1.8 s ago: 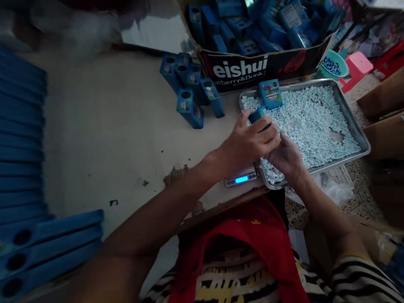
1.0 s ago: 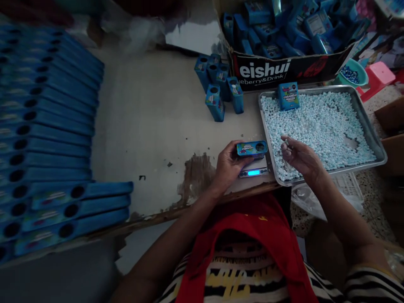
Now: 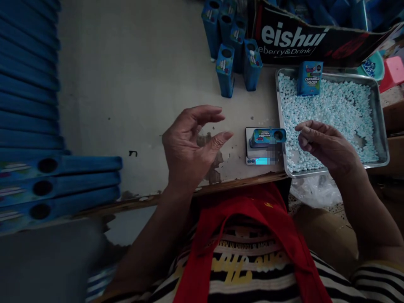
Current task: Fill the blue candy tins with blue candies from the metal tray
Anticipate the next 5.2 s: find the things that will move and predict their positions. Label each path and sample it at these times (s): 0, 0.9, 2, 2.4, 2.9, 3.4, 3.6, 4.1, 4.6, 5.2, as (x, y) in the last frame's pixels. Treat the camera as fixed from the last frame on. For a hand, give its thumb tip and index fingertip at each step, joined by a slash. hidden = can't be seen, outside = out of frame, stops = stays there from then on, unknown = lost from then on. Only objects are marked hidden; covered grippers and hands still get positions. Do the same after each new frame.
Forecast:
blue candy tin: (268, 137) (269, 130) (77, 140) (50, 142) stops
blue candy tin: (225, 72) (225, 72) (247, 104) (270, 139) stops
left hand: (241, 135)/(221, 111) (265, 139)/(271, 129) (107, 167)/(93, 124) (141, 144)/(146, 128) (178, 143)/(181, 130) (199, 146)/(206, 134) (214, 145)/(225, 134) (255, 150)/(253, 128) (250, 144)/(249, 130) (238, 143)/(236, 131)
right hand: (298, 127)/(296, 129) (298, 113)/(301, 104) (250, 102)/(257, 104) (276, 144)/(276, 141) (296, 137)/(304, 119) (308, 135)/(310, 136) (306, 139)/(308, 136) (300, 135)/(297, 131) (291, 135)/(277, 142) (303, 142)/(303, 132)

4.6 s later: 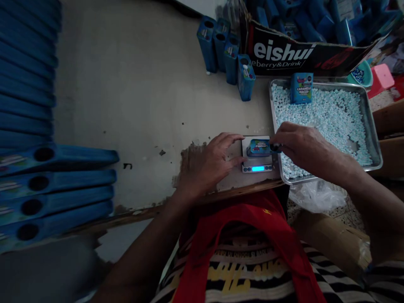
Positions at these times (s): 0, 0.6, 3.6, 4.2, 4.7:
left hand: (246, 153)/(244, 139) (234, 152)/(232, 140) unknown
right hand: (285, 143)/(272, 150) (298, 149)/(298, 138) (292, 160)/(297, 141) (299, 143)/(299, 142) (300, 149)/(301, 149)

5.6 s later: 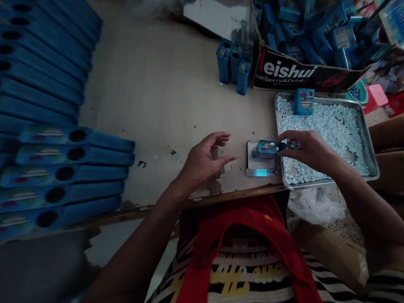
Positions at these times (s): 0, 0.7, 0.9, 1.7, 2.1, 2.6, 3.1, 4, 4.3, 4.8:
left hand: (237, 156)/(229, 136) (239, 147)/(237, 136) (258, 144)/(258, 139) (272, 143)/(274, 141) (234, 137)/(230, 136) (220, 143)/(217, 139) (234, 147)/(232, 140) (234, 153)/(234, 139) (231, 151)/(231, 139) (240, 155)/(240, 146)
right hand: (279, 151)/(275, 146) (306, 151)/(304, 147) (305, 150)/(304, 152) (289, 150)/(285, 148) (282, 151)/(273, 144) (314, 145)/(320, 141) (301, 140)/(300, 138) (282, 148)/(274, 143) (284, 140)/(279, 135) (308, 156)/(310, 145)

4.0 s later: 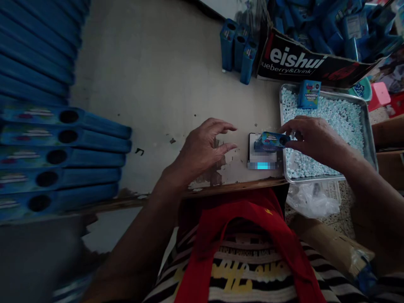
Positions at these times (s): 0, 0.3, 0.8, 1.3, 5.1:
left hand: (236, 144)/(236, 130) (233, 142)/(234, 130) (242, 147)/(242, 137) (248, 148)/(246, 127) (217, 132)/(216, 120)
right hand: (286, 141)/(278, 136) (289, 133)/(284, 127) (310, 151)/(313, 140) (291, 137)/(293, 136) unknown

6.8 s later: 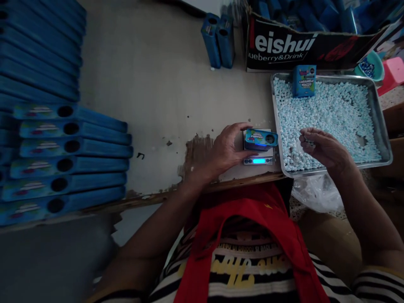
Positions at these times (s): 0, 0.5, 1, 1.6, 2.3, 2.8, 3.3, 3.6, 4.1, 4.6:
blue candy tin: (260, 140) (261, 139) (270, 132) (285, 117) (261, 112) (262, 141) stops
left hand: (256, 150)/(251, 128) (260, 148)/(254, 130) (265, 133)/(269, 126) (284, 117)/(291, 121) (269, 124)/(254, 109) (254, 153)/(241, 126) (211, 146)/(202, 133) (219, 148)/(207, 132) (223, 152)/(216, 140) (220, 149)/(214, 138)
right hand: (302, 133)/(301, 132) (306, 121)/(304, 123) (310, 108)/(298, 119) (296, 121)/(292, 118) (292, 129)/(290, 122) (267, 141)/(266, 136) unknown

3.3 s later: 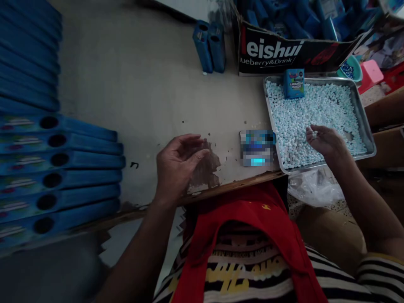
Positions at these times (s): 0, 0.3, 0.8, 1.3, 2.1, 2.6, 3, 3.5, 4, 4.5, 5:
blue candy tin: (259, 140) (259, 140) (259, 140) (259, 140) (259, 140) (259, 140) (259, 140) (259, 140) (258, 140) (52, 55) hidden
blue candy tin: (217, 51) (217, 51) (217, 51) (217, 51) (217, 51) (217, 51) (217, 51) (216, 50) (256, 90) (262, 142) (259, 142)
left hand: (211, 149)/(200, 137) (219, 151)/(205, 135) (222, 155)/(214, 143) (219, 152)/(212, 141) (218, 152)/(210, 139) (239, 145)/(230, 129) (246, 146)/(241, 129) (236, 149)/(228, 133) (256, 144)/(260, 134) (50, 45)/(56, 28) (128, 126)/(123, 108)

